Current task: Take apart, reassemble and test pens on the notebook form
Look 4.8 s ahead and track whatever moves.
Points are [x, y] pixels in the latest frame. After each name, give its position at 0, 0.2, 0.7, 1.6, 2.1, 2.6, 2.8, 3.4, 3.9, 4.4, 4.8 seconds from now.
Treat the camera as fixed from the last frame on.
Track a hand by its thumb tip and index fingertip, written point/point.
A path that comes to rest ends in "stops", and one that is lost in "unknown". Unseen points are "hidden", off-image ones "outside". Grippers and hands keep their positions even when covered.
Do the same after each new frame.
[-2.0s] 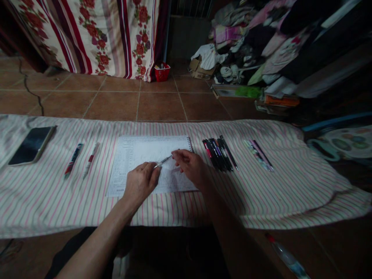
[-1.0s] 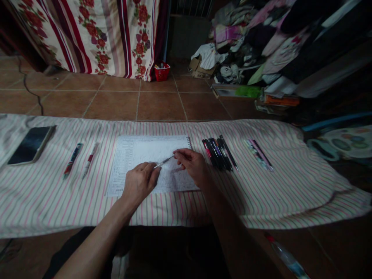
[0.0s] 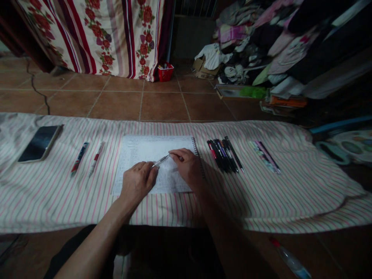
thin ink refill with black end: hidden hidden hidden hidden hidden [170, 162] [173, 160] [184, 155] [168, 159] [165, 162] [165, 158]
right hand: [172, 154]/[167, 154] [171, 155]/[167, 154] [174, 159]/[169, 155] [170, 164]/[169, 162] [173, 159]/[172, 162] [177, 156]/[176, 159] [182, 155]/[181, 157] [197, 150]/[196, 152] [179, 155]/[179, 158] [177, 159]/[178, 158] [177, 161]/[176, 160]

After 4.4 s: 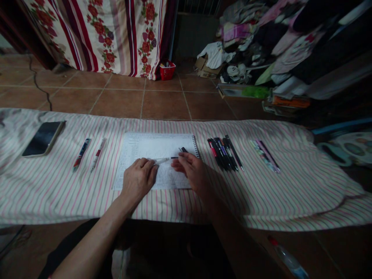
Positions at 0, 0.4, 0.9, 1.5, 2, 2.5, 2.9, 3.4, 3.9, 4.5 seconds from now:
clear pen barrel: [160, 160] [161, 161] [161, 161] [162, 162] [164, 165] [168, 167] [166, 175] [165, 177] [155, 154] [151, 152]
left hand: [157, 167]/[154, 166] [157, 166]/[157, 160] [156, 166]/[157, 164] [158, 167]/[157, 166] [157, 168]/[160, 166] [165, 173]/[167, 169] [166, 175]/[172, 173] [163, 174]/[170, 170] [156, 164]/[156, 162] [150, 162]/[151, 162]
right hand: [177, 156]/[179, 155] [178, 158]/[176, 158] [192, 154]/[190, 151] [189, 156]/[186, 155] [178, 162]/[175, 158] [172, 169]/[171, 166] [168, 181]/[163, 175] [169, 181]/[160, 177] [179, 160]/[174, 154] [175, 158]/[171, 155]

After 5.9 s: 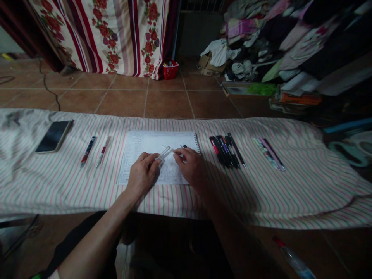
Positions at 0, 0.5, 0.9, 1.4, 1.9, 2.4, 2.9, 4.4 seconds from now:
clear pen barrel: [163, 153] [166, 160] [169, 163] [169, 160] [167, 161] [167, 164] stops
left hand: [159, 160]/[160, 156] [164, 166]/[165, 163] [167, 168]/[169, 171] [164, 165]/[167, 166] [164, 166]/[164, 165] [164, 168]/[166, 170] [165, 169]/[166, 175] [165, 170]/[163, 178]
right hand: [175, 155]/[173, 154] [173, 153]/[173, 160] [174, 153]/[175, 160] [175, 153]/[176, 161] [173, 153]/[175, 160] [175, 154]/[178, 160] [176, 159]/[175, 157] [174, 164]/[175, 162]

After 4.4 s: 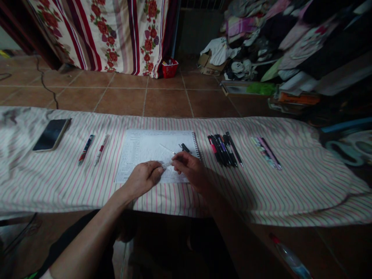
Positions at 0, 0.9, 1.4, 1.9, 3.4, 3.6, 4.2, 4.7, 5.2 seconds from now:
clear pen barrel: [166, 164] [158, 163] [155, 160] [155, 161] [151, 161] [153, 162] [158, 159] [160, 156] [163, 157]
left hand: [163, 168]/[161, 177] [158, 164]/[159, 164] [153, 162]/[156, 158] [152, 167]/[156, 158] [139, 158]/[141, 157] [146, 161]/[149, 158] [152, 161]/[156, 159] [152, 158]/[157, 153] [152, 158]/[158, 154]
right hand: [172, 163]/[173, 161] [177, 157]/[177, 157] [171, 163]/[171, 164] [172, 163]/[172, 164] [174, 165]/[173, 161] [172, 165]/[172, 161] [172, 163]/[172, 164] [175, 160]/[172, 158] [173, 160]/[169, 158]

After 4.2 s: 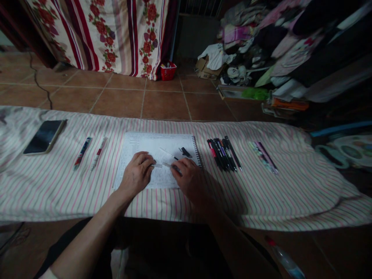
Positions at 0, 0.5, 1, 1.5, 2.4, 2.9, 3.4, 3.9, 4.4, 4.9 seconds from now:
clear pen barrel: [158, 164] [160, 160] [164, 161] [164, 162] [165, 164] [166, 164] [167, 166] stops
left hand: [152, 166]/[157, 163] [152, 162]/[157, 158] [152, 162]/[158, 159] [154, 165]/[160, 160] [156, 166]/[162, 163] [158, 168]/[163, 164] [161, 169]/[164, 164] [160, 170]/[163, 164] [162, 172]/[166, 166] [163, 170]/[166, 167]
right hand: [172, 168]/[172, 168] [175, 164]/[173, 162] [174, 165]/[170, 162] [173, 166]/[169, 162] [175, 166]/[170, 164] [174, 167]/[171, 166] [176, 167]/[172, 165] [176, 167]/[173, 167] [177, 164]/[177, 176] [177, 166]/[176, 169]

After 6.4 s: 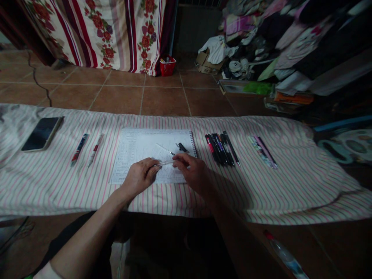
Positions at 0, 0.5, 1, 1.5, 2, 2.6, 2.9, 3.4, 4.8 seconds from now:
clear pen barrel: [166, 163] [165, 164] [165, 163] [156, 149] [157, 151] [154, 149] [154, 148] [158, 151] [164, 155]
thin ink refill with black end: [167, 150] [167, 150] [167, 150] [167, 150] [169, 150] [168, 149] [168, 149] [200, 139] [190, 145]
left hand: [159, 166]/[161, 165] [158, 167]/[160, 166] [159, 166]/[161, 166] [150, 159]/[152, 153] [149, 160]/[152, 155] [147, 159]/[149, 154] [148, 158]/[150, 154] [150, 159]/[152, 156] [155, 160]/[158, 158]
right hand: [175, 162]/[172, 160] [174, 163]/[173, 161] [174, 162]/[171, 158] [184, 152]/[182, 152] [172, 154]/[173, 151] [173, 152]/[173, 153] [173, 155]/[167, 154] [197, 143]/[193, 133] [197, 141]/[188, 144]

